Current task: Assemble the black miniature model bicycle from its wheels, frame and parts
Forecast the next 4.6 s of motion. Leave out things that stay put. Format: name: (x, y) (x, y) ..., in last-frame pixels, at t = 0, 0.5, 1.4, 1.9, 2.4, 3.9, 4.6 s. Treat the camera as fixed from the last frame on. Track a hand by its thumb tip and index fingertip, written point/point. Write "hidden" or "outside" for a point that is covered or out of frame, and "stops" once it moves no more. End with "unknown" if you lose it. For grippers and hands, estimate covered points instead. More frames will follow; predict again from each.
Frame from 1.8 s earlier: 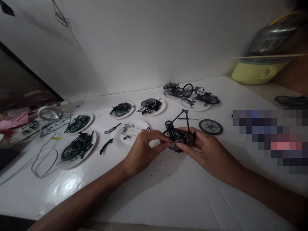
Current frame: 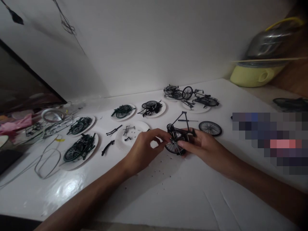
black miniature bicycle frame with rear wheel: (179, 136) (179, 137) (177, 136) (178, 138) (178, 139) (178, 140) (177, 142)
left hand: (167, 142)/(171, 140) (170, 145)/(172, 142) (173, 147)/(169, 144) (172, 148)/(171, 144) (172, 147)/(171, 144) (173, 149)/(177, 146) (173, 149)/(173, 144)
right hand: (178, 140)/(175, 132) (178, 140)/(175, 132) (177, 144)/(175, 132) (176, 145)/(174, 134) (175, 147)/(172, 136) (176, 146)/(171, 139) (177, 146)/(172, 142)

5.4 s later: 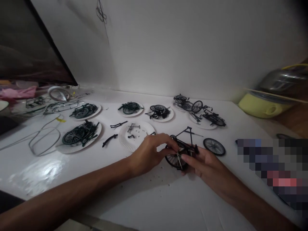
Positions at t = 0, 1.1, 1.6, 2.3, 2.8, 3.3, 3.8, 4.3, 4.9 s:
black miniature bicycle frame with rear wheel: (182, 149) (182, 148) (182, 150) (182, 150) (182, 151) (184, 151) (183, 151) (183, 153) (183, 156)
left hand: (178, 153)/(181, 151) (178, 154)/(179, 150) (179, 156)/(184, 157) (181, 155)/(182, 153) (182, 157)/(183, 154) (183, 161)/(184, 155) (180, 156)/(180, 157) (174, 152)/(179, 141) (170, 148)/(175, 148)
right hand: (183, 154)/(176, 145) (182, 154)/(178, 148) (181, 153)/(176, 147) (181, 154)/(176, 147) (182, 156)/(176, 149) (182, 155)/(176, 149) (184, 155)/(179, 149) (182, 161)/(179, 148) (183, 165)/(176, 150)

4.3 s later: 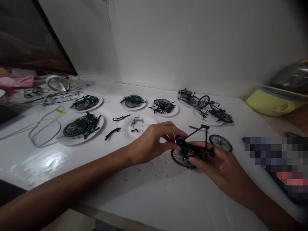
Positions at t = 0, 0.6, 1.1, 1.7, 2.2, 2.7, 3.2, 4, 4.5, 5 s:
black miniature bicycle frame with rear wheel: (192, 150) (192, 153) (188, 161) (195, 162) (196, 149) (202, 152) (202, 154) (207, 161) (209, 154) (152, 184)
left hand: (182, 148)/(188, 136) (178, 144)/(184, 144) (180, 152)/(180, 155) (179, 166)/(185, 155) (185, 156)/(190, 142) (185, 153)/(194, 141) (183, 151)/(195, 143) (187, 156)/(196, 152) (188, 155)/(200, 146) (134, 205)/(144, 190)
right hand: (190, 158)/(186, 144) (191, 161)/(183, 146) (190, 169)/(182, 152) (199, 165)/(190, 155) (199, 155)/(196, 146) (206, 156)/(205, 144) (212, 156)/(206, 150) (212, 156)/(209, 143) (204, 156)/(201, 146) (185, 164)/(173, 152)

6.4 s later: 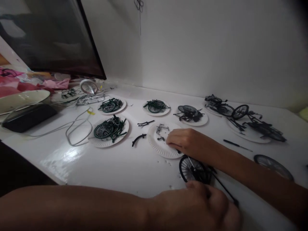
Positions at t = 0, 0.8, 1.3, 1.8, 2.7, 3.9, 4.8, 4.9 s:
black miniature bicycle frame with rear wheel: (202, 176) (210, 179) stops
small black screwdriver: (237, 146) (237, 146) (237, 146) (237, 146) (237, 146) (239, 183) (236, 182) (236, 183)
left hand: outside/(216, 221) (214, 188)/(215, 184) (212, 187)/(212, 183) (212, 187)/(212, 183) (212, 188)/(212, 183) (211, 190)/(217, 184) stops
right hand: (169, 143)/(168, 149) (225, 185)/(229, 189) (226, 188)/(219, 191) (241, 204)/(219, 198) (241, 211)/(218, 195) (247, 186)/(246, 177) (240, 182)/(238, 178) (240, 183)/(238, 178)

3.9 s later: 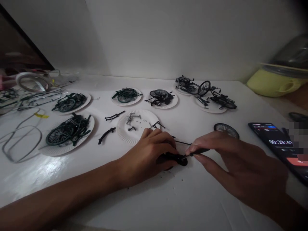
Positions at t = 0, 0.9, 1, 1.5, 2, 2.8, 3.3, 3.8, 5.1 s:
right hand: (200, 154)/(194, 147) (195, 152)/(190, 149) (195, 152)/(191, 149) (194, 155)/(191, 150) (192, 153)/(187, 148) (190, 150)/(179, 135) (192, 154)/(182, 147) (191, 151)/(184, 141) (186, 151)/(183, 146)

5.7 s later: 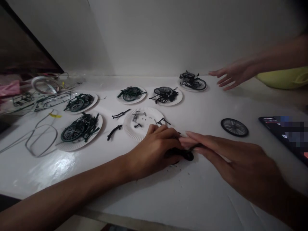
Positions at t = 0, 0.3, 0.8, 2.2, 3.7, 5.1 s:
black miniature bicycle frame with rear wheel: (180, 151) (179, 152) (178, 151) (184, 147) (174, 130) (174, 150)
small black screwdriver: (197, 147) (199, 148) (198, 145) (210, 119) stops
left hand: (182, 158)/(186, 153) (182, 158)/(184, 154) (183, 158)/(185, 153) (177, 135)/(176, 137) (173, 125)/(167, 124) (143, 123)/(144, 127)
right hand: (197, 146)/(185, 140) (193, 146)/(189, 145) (190, 145)/(193, 148) (205, 128)/(193, 129) (205, 142)/(198, 134) (188, 141)/(190, 133)

